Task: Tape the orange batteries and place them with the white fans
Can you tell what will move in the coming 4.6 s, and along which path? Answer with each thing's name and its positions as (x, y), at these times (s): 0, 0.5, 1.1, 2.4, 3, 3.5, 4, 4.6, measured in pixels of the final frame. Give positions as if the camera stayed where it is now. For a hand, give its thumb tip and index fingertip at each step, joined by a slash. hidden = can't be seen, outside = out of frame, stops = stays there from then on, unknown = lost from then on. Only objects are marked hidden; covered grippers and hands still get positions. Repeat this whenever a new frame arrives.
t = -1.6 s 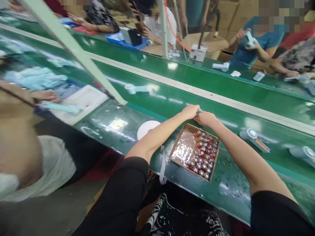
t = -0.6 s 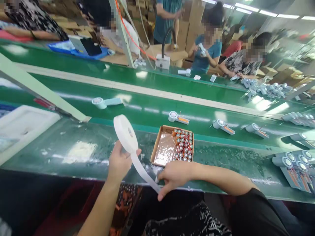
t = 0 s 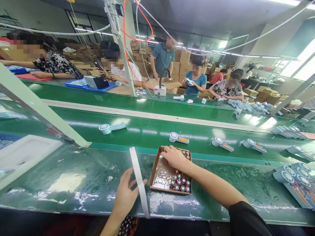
white tape roll: (137, 172) (141, 165) (149, 165) (155, 166) (161, 168) (165, 162) (164, 166) (164, 172)
orange battery: hidden (171, 163) (170, 168) (179, 164) (183, 163) (188, 159) (190, 159) (197, 156)
left hand: (143, 177)/(136, 168) (139, 182)/(142, 168) (142, 180)/(153, 167) (152, 182)/(164, 170) (161, 180)/(166, 171) (163, 174)/(170, 165) (171, 180)/(170, 170) (179, 197)/(181, 182)
right hand: (167, 155)/(164, 157) (174, 162)/(175, 147) (169, 166)/(170, 149) (176, 171)/(173, 162) (182, 168)/(178, 161) (185, 163)/(181, 155) (187, 161)/(186, 154) (197, 152)/(198, 146)

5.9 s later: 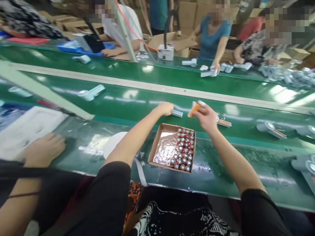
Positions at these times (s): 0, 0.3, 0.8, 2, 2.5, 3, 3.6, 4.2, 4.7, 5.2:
white tape roll: (116, 146) (116, 146) (116, 146) hidden (137, 150) (144, 153) (148, 151) (134, 156) (120, 150) (120, 150)
white handheld fan: (173, 111) (176, 113) (174, 112) (212, 123) stops
white handheld fan: (91, 93) (91, 93) (91, 93) (91, 93) (91, 93) (91, 93) (91, 93) (91, 93) (116, 96) (142, 104)
orange battery: (194, 109) (182, 109) hidden (202, 120) stops
orange battery: hidden hidden hidden hidden (169, 142) (179, 150) (180, 151) (245, 132) (241, 156) (245, 154)
left hand: (172, 114)/(172, 114) (177, 110)/(173, 113) (163, 110)/(162, 106) unknown
right hand: (193, 112)/(197, 103) (182, 112)/(180, 108) (177, 115)/(177, 113) (165, 163)/(170, 159) (173, 141)/(172, 138) (176, 161)/(182, 145) (175, 155)/(183, 138) (237, 135)/(243, 128) (237, 157)/(245, 156) (241, 153)/(248, 148)

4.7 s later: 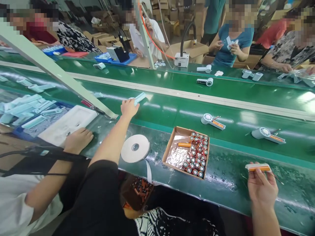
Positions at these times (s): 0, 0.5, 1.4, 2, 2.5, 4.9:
white handheld fan: (136, 100) (154, 106) (193, 120) (193, 118) (216, 124) (216, 124)
orange battery: (259, 168) (263, 166) (197, 120) (199, 124) (225, 129) (225, 129)
orange battery: (184, 144) (184, 144) (184, 144) (184, 144) hidden (267, 168)
right hand: (255, 169)/(264, 169) (260, 165)/(268, 161) (197, 122)/(195, 119) (197, 121)/(197, 122) (181, 144)/(180, 144) (263, 163)/(270, 164)

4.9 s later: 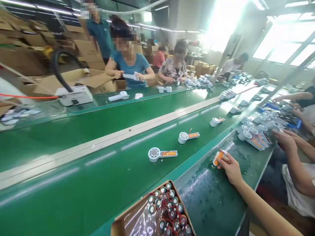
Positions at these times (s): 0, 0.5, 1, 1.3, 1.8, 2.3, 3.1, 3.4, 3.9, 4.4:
white handheld fan: hidden hidden (147, 182) (142, 177) (146, 176) (147, 195) (189, 201) stops
orange battery: (218, 158) (222, 161) (191, 161) (150, 159) (152, 162) (161, 172) (200, 215) stops
right hand: (215, 158)/(216, 150) (221, 161)/(217, 151) (187, 167)/(184, 148) (149, 164)/(147, 157) (154, 162)/(153, 159) unknown

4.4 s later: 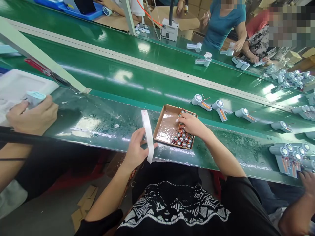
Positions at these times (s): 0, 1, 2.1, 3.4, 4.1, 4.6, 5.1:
white tape roll: (147, 131) (149, 126) (171, 128) (127, 119) stops
orange battery: (181, 124) (176, 129) (214, 106) (209, 118) stops
left hand: (155, 143)/(149, 129) (149, 137)/(157, 128) (170, 140)/(173, 131) (124, 122)/(123, 119) (120, 121)/(117, 119) unknown
right hand: (184, 125)/(177, 124) (172, 135)/(171, 127) (217, 105)/(216, 101) (208, 118)/(211, 116) stops

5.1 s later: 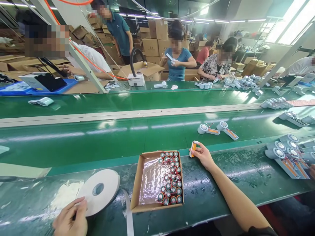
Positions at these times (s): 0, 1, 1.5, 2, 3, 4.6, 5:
white tape roll: (98, 190) (102, 190) (102, 190) (102, 190) (102, 190) (98, 188) (107, 196)
white handheld fan: (3, 149) (3, 149) (10, 142) (93, 126) hidden (160, 142) (160, 142)
orange battery: (193, 149) hidden hidden (194, 145) (187, 150) (166, 143) (166, 143)
left hand: (83, 200)/(86, 208) (73, 138)/(72, 136) (36, 141)/(25, 146) (121, 134)/(124, 132) unknown

